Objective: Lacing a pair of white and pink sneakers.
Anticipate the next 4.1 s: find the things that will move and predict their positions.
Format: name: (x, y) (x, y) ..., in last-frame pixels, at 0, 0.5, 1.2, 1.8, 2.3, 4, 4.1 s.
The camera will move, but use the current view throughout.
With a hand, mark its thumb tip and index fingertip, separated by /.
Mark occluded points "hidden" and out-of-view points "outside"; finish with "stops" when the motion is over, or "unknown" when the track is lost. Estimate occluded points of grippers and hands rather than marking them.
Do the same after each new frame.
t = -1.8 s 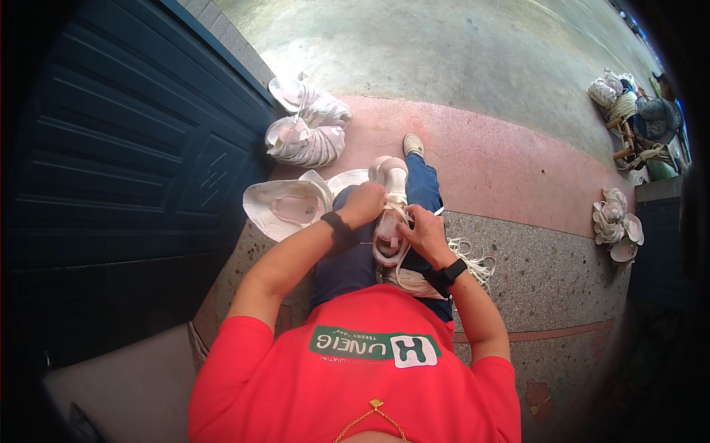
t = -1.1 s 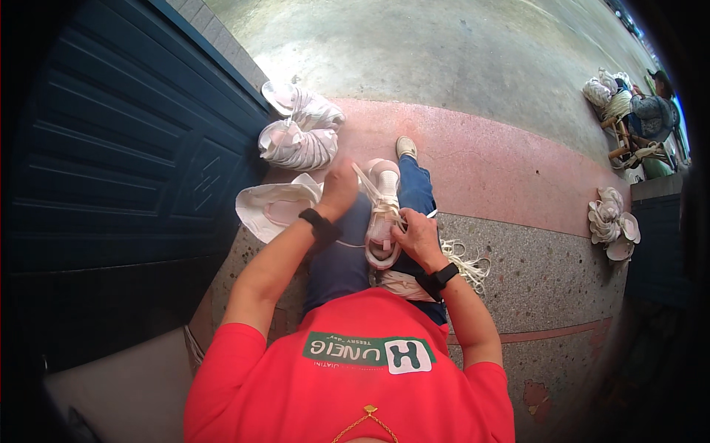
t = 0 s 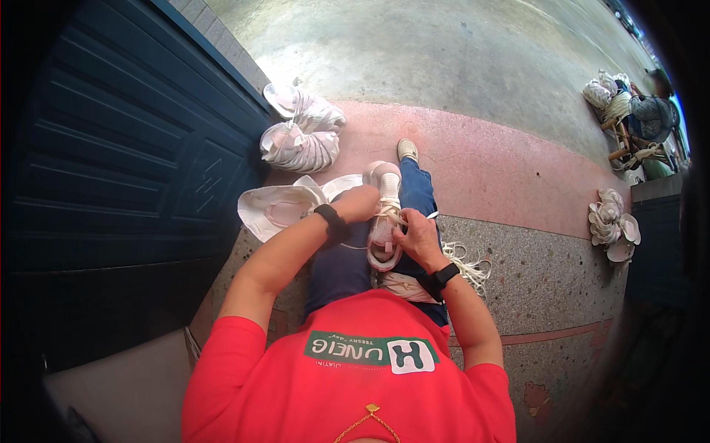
flat white shoelace: (389, 209) (380, 210) (387, 205) (387, 204) (397, 208) (380, 187) (373, 188)
left hand: (374, 211)/(367, 209) (262, 181)/(264, 185) (388, 217)/(387, 220) (384, 203)/(376, 207) (392, 209)/(383, 207) (344, 125)/(369, 110) (325, 126)/(353, 107)
right hand: (397, 231)/(401, 216) (398, 227)/(401, 213) (395, 210)/(397, 199) (394, 213)/(393, 198) (405, 215)/(407, 204) (389, 206)/(384, 197) (383, 205)/(378, 195)

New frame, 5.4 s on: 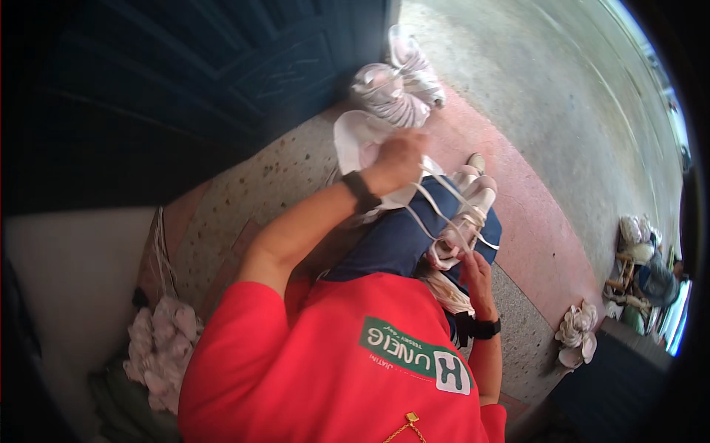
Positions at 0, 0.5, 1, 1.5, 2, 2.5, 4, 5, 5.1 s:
white and pink sneaker: (466, 224) (466, 230) (462, 221) (466, 222) (468, 222) (470, 224) (468, 223) (480, 229) (480, 228)
flat white shoelace: (468, 216) (484, 220) (472, 214) (473, 215) (475, 215) (477, 215) (478, 211) (485, 223) (485, 222)
left hand: (417, 152)/(426, 142) (482, 237)/(470, 235) (462, 209)/(460, 208) (456, 207)/(454, 208) (465, 206)/(463, 206) (465, 208)/(462, 207) (474, 209)/(471, 208) (490, 201)/(490, 198) (490, 200)/(490, 197)
right hand: (468, 256)/(458, 262) (478, 235)/(474, 244) (455, 237)/(458, 230) (455, 242)/(459, 241) (475, 236)/(477, 230) (479, 231)/(480, 225) (472, 224)/(475, 217) (512, 261)/(514, 254) (517, 269)/(519, 264)

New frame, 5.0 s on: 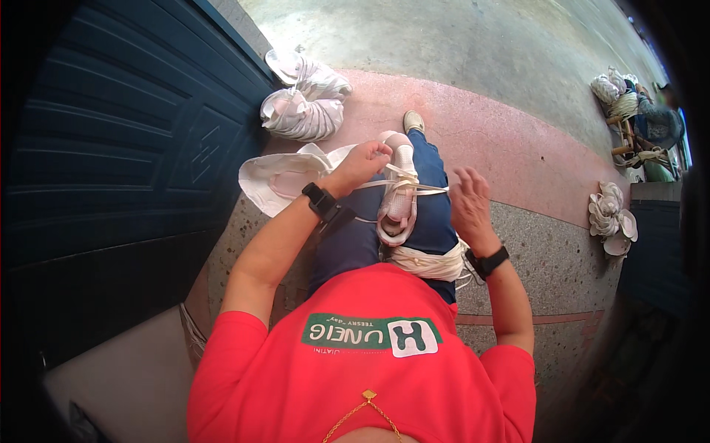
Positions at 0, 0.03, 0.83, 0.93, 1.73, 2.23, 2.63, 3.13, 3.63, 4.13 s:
white and pink sneaker: (398, 190) (398, 190) (397, 189) (396, 189) (397, 189) (398, 190) (398, 184) (413, 193) (403, 190) (399, 186)
flat white shoelace: (403, 182) (402, 181) (400, 177) (399, 176) (410, 188) (412, 188) (432, 183) (418, 187) (406, 188) (403, 185)
left hand: (390, 160)/(393, 156) (390, 160)/(393, 155) (389, 162)/(390, 161) (386, 163)/(386, 160) (386, 196)/(382, 186) (385, 199)/(385, 188) (412, 202)/(412, 190) (346, 202)/(345, 205) (232, 162)/(240, 168) (406, 200)/(405, 210)
right hand: (458, 200)/(457, 192) (470, 205)/(470, 198) (419, 194)/(421, 188) (415, 194)/(416, 189) (467, 224)/(466, 219) (480, 216)/(480, 207) (540, 171)/(534, 155) (551, 182)/(544, 164) (580, 207)/(579, 198) (424, 206)/(422, 206)

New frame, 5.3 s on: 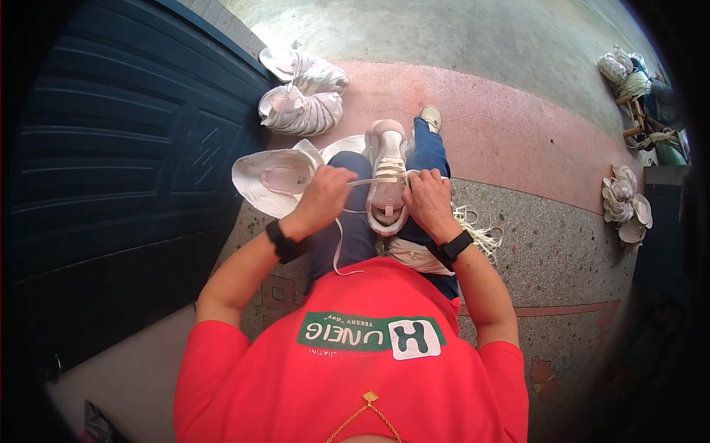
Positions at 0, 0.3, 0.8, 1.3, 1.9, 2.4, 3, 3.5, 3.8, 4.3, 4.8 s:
flat white shoelace: (389, 175) (392, 171) (408, 167) (401, 162) (406, 187) (398, 179) (391, 174) (390, 173) stops
left hand: (352, 196)/(357, 188) (380, 202)/(381, 198) (399, 169)/(394, 167) (404, 153)/(403, 149) (418, 167)/(419, 159) (388, 207)/(389, 204) (381, 208)/(391, 213) (380, 201)/(390, 204) (380, 200)/(390, 207) (364, 180)/(365, 169) (355, 167)/(354, 151)
right hand: (407, 191)/(412, 182) (414, 190)/(415, 183) (410, 188)/(410, 181) (408, 185)/(408, 185) (675, 258)/(668, 237) unknown

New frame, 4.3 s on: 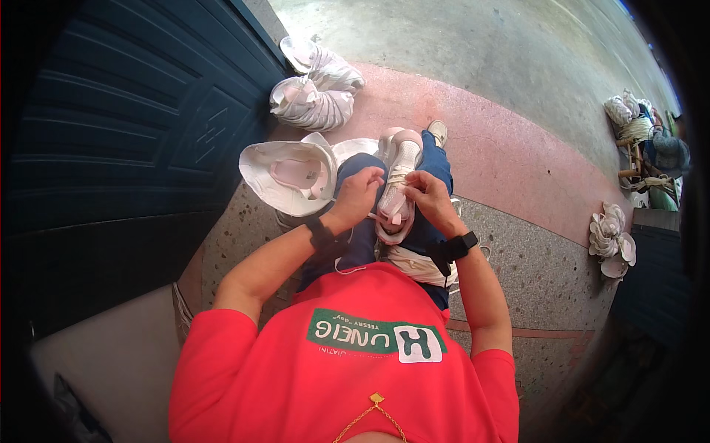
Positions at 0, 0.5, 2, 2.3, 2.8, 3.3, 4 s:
left hand: (379, 184)/(380, 173) (371, 170)/(372, 153) (381, 189)/(378, 195) (380, 189)/(378, 192) (368, 149)/(369, 154) (355, 182)/(355, 165) (260, 84)/(270, 82)
right hand: (407, 191)/(407, 182) (418, 190)/(419, 174) (425, 217)/(421, 207) (427, 214)/(423, 206) (468, 213)/(469, 198) (465, 204)/(462, 193) (552, 223)/(552, 218)

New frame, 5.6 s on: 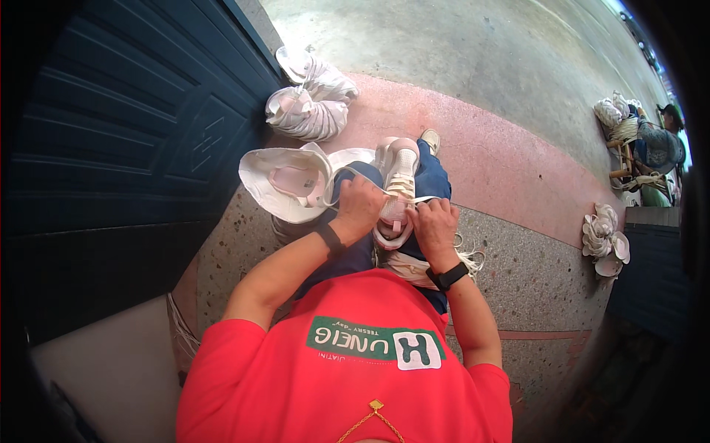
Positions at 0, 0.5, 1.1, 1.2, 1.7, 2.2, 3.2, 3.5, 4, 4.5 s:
flat white shoelace: (401, 190) (419, 197) (410, 191) (414, 191) (448, 211) (404, 190) (421, 196) (438, 194) (401, 198) (402, 196)
left hand: (383, 203)/(378, 200) (417, 182)/(415, 173) (435, 176)/(434, 160) (438, 178)/(436, 161) (398, 184)/(411, 175) (374, 198)/(373, 194) (408, 193)/(409, 186) (427, 206)/(431, 206) (337, 150)/(341, 154) (367, 205)/(370, 199)
right hand: (411, 213)/(420, 212) (419, 212)/(420, 205) (414, 208)/(414, 202) (417, 210)/(418, 202) (583, 229)/(574, 215) (392, 214)/(396, 214) (554, 193)/(539, 209) (534, 146)/(517, 155) (435, 226)/(430, 219) (420, 217)/(419, 217)

